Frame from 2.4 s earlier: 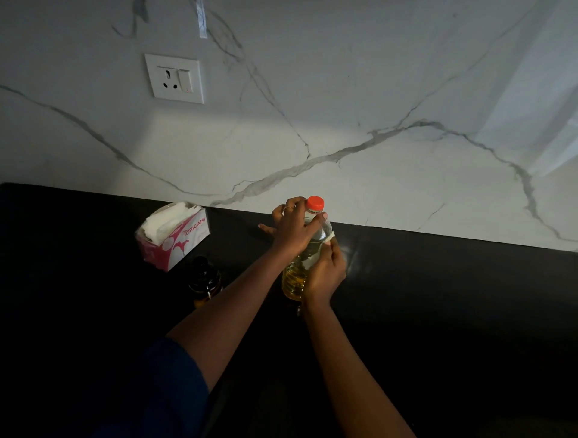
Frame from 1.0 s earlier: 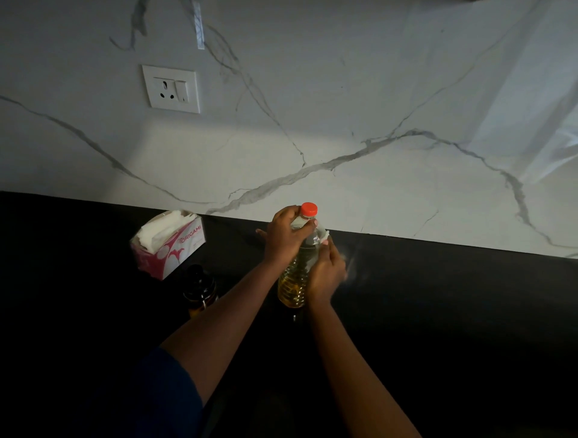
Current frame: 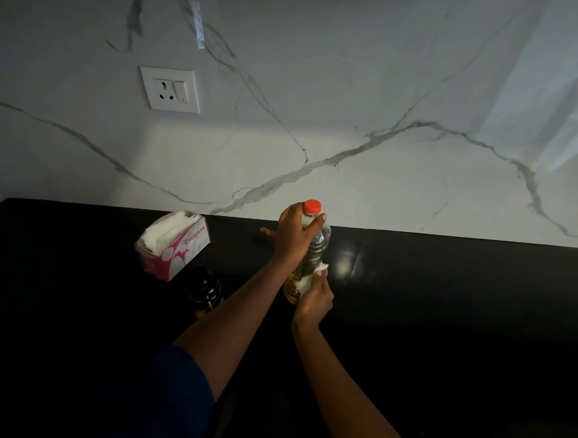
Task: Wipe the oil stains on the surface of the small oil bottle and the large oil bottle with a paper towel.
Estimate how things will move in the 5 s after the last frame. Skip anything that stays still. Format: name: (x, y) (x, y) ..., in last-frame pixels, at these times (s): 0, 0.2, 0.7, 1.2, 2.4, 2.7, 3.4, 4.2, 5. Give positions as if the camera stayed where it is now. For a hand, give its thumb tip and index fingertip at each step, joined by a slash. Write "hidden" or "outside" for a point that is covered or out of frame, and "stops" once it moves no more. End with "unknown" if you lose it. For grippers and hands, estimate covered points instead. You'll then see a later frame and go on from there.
large clear oil bottle with red cap: (305, 255) (303, 253) (305, 255) (308, 254) (303, 250) (301, 250) (304, 250) (302, 250) (293, 251)
white paper towel: (310, 278) (316, 248) (312, 290) hidden (322, 244) (309, 267) (311, 285) (316, 246) (309, 209)
left hand: (324, 210)/(314, 207) (321, 210)/(311, 204) (325, 212)/(313, 207) (325, 215)/(320, 201) (322, 209)/(302, 195) (319, 209)/(301, 198) (320, 208)/(303, 200) (319, 207)/(307, 202) (295, 202)/(291, 200)
right hand: (320, 272)/(317, 266) (324, 247)/(327, 237) (322, 284)/(313, 278) (325, 214)/(315, 208) (325, 247)/(309, 247) (320, 263)/(313, 259) (319, 282)/(309, 283) (325, 243)/(318, 233) (303, 221)/(305, 207)

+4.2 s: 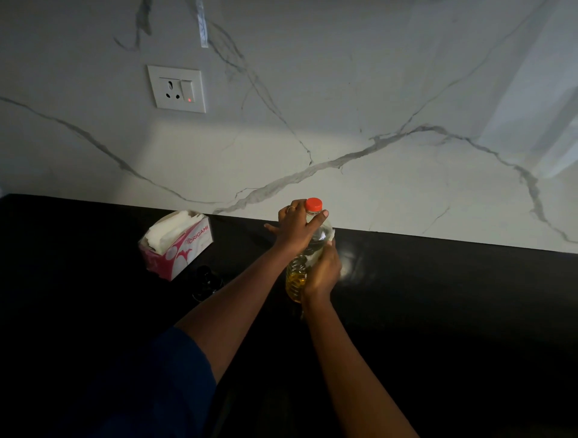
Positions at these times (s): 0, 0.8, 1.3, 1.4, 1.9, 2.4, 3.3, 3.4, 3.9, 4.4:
white paper towel: (321, 247) (314, 211) (324, 221) (328, 217) (336, 235) (333, 235) (325, 246) (323, 242) (323, 239) (321, 230)
left hand: (324, 209)/(312, 204) (301, 204)/(296, 201) (323, 209)/(310, 204) (332, 208)/(318, 208) (333, 212)/(323, 214) (328, 219)/(322, 211) (319, 215)/(308, 205) (326, 215)/(309, 207) (317, 216)/(310, 206) (325, 213)/(303, 197)
right hand: (330, 245)/(322, 234) (309, 223)/(311, 209) (315, 239)/(321, 221) (325, 228)/(328, 214) (329, 246)/(339, 233) (341, 239)/(323, 239) (333, 245)/(336, 233) (331, 242)/(337, 231) (334, 239)/(315, 239) (334, 216)/(311, 221)

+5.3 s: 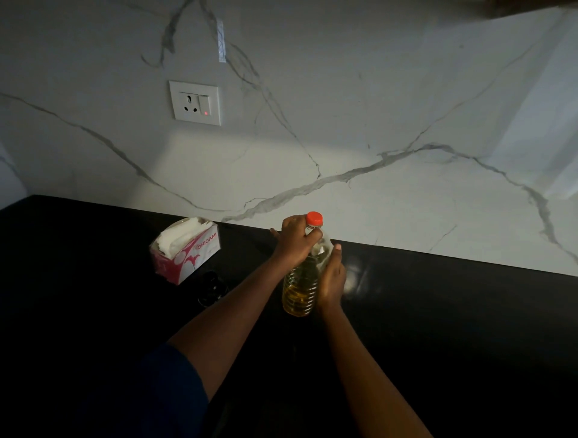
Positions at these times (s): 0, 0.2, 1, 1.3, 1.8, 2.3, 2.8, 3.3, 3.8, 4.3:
white paper towel: (323, 254) (319, 262) (316, 276) (321, 276) (320, 270) (322, 261) (322, 268) (322, 275) (322, 283) (324, 284)
left hand: (321, 227)/(317, 228) (322, 228)/(314, 224) (325, 226)/(313, 222) (323, 225)/(312, 219) (335, 226)/(320, 220) (329, 225)/(312, 212) (330, 232)/(327, 220) (329, 234)/(315, 221) (338, 252)/(312, 230) (343, 244)/(308, 221)
right hand: (337, 245)/(313, 247) (333, 258)/(316, 248) (324, 270)/(316, 263) (325, 283)/(309, 283) (327, 269)/(311, 265) (329, 259)/(311, 258) (332, 258)/(318, 257) (336, 270)/(318, 269) (333, 280)/(323, 274) (333, 277)/(314, 277)

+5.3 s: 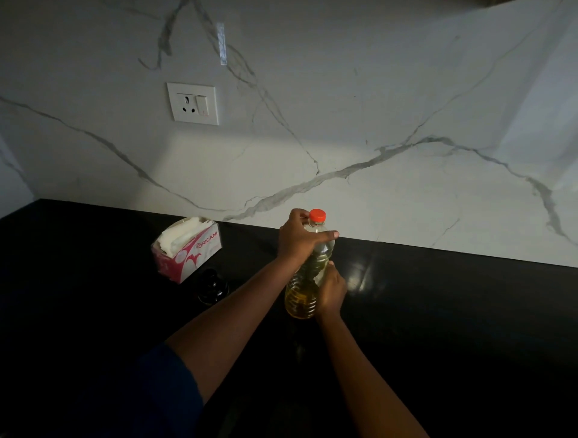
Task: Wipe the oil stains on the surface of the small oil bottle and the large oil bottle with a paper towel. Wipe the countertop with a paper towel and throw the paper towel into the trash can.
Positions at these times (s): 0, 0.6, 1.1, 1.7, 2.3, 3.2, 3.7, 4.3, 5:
large clear oil bottle with red cap: (309, 266) (308, 265) (307, 261) (301, 261) (301, 264) (300, 266) (268, 216) (218, 192) (235, 203)
white paper towel: (322, 273) (321, 277) (313, 287) (308, 293) (315, 285) (328, 272) (293, 309) (295, 262) (370, 277)
left hand: (339, 230)/(310, 214) (325, 228)/(319, 218) (321, 224)/(313, 215) (323, 225)/(307, 217) (320, 228)/(320, 218) (323, 231)/(317, 223) (280, 174)/(275, 167) (214, 146)/(210, 144) (233, 159)/(229, 158)
right hand: (329, 265)/(313, 269) (327, 273)/(310, 277) (319, 285)/(304, 280) (317, 279)/(303, 277) (319, 277)/(303, 280) (339, 268)/(342, 254) (268, 317)/(280, 300) (275, 267)/(284, 257) (358, 279)/(365, 271)

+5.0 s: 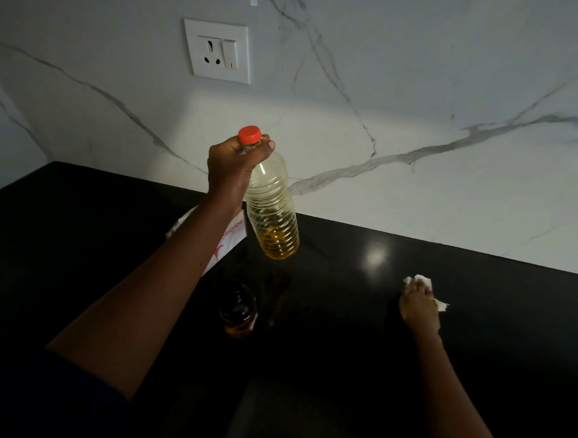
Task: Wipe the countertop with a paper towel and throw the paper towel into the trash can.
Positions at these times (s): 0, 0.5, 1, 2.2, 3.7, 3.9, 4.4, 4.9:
large clear oil bottle with red cap: (269, 197) (247, 190) (320, 238) (343, 258) stops
white paper towel: (424, 291) (260, 261) (391, 307) (401, 359) (352, 359) (448, 417) (177, 388) (378, 430)
small dark oil bottle with black cap: (238, 310) (238, 310) (238, 310) (238, 310) (194, 308) (216, 315) (177, 321) (234, 350)
left hand: (271, 138)/(265, 136) (247, 133)/(240, 128) (338, 183)/(331, 183) (244, 273)/(217, 231) (220, 322)/(202, 285) (237, 331)/(220, 289) (201, 339)/(181, 298) (257, 366)/(234, 323)
right hand: (409, 292)/(417, 280) (252, 275)/(248, 261) (375, 311)/(381, 292) (373, 360)/(390, 339) (339, 373)/(347, 343) (420, 415)/(439, 397) (151, 424)/(172, 381) outside/(366, 408)

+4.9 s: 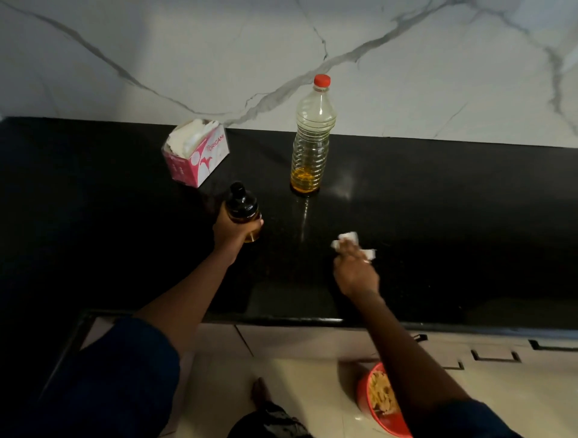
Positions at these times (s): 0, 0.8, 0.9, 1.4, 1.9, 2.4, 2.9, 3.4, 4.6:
white paper towel: (353, 246) (214, 254) (184, 276) (356, 266) (386, 294) (402, 298) (332, 230) (370, 215) (415, 396)
small dark oil bottle with black cap: (244, 212) (239, 190) stops
left hand: (263, 221)/(239, 200) (226, 214)/(201, 186) (205, 220)/(185, 199) (236, 264)/(226, 247) (248, 286)/(240, 266) (243, 288)/(236, 267) (240, 251)/(234, 233) (254, 239)/(241, 222) (413, 388)/(409, 372)
right hand: (340, 257)/(344, 238) (197, 283)/(203, 264) (167, 304)/(170, 280) (345, 279)/(346, 256) (364, 304)/(373, 294) (384, 313)/(386, 298) (319, 239)/(325, 227) (361, 222)/(361, 209) (421, 388)/(417, 385)

